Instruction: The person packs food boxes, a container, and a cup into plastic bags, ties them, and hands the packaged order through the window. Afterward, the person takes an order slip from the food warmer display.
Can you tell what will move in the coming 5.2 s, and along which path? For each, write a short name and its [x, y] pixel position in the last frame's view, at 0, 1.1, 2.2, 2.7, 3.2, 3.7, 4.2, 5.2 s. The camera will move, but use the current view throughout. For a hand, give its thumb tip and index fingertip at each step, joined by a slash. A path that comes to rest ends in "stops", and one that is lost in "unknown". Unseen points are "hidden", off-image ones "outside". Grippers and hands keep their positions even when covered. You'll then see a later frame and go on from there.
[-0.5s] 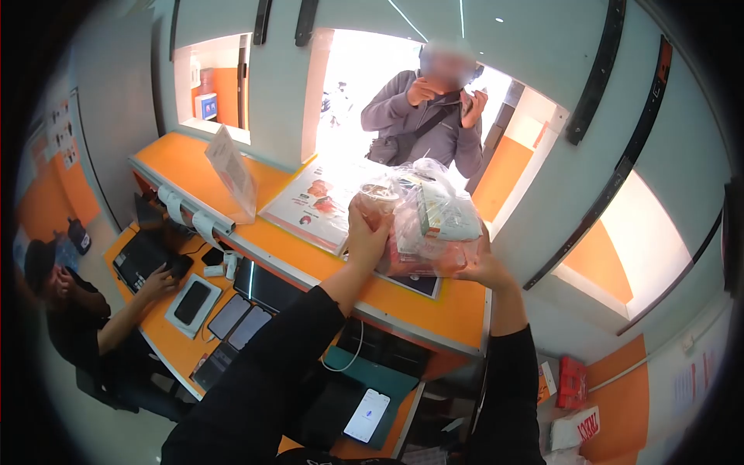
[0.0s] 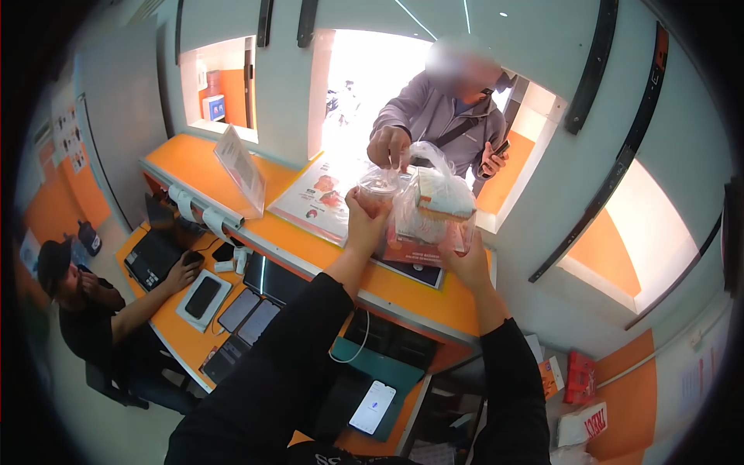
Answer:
plastic bag of food boxes: [430, 215] [478, 284] hidden hidden hidden hidden hidden hidden
left hand: [387, 205]/[358, 185] [308, 409]/[293, 378] outside unknown
right hand: [438, 251]/[458, 224] [475, 333]/[492, 322] unknown

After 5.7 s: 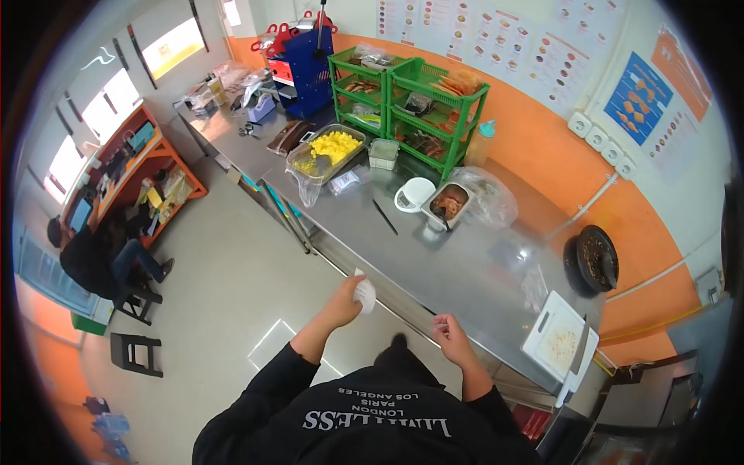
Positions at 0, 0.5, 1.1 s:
white paper order slip: [365, 293] [347, 198] [357, 196]
left hand: [355, 301]/[362, 274] [345, 204]/[346, 188] [352, 205]/[364, 191]
right hand: [433, 327]/[433, 320] [380, 217]/[388, 210] [400, 181]/[419, 173]

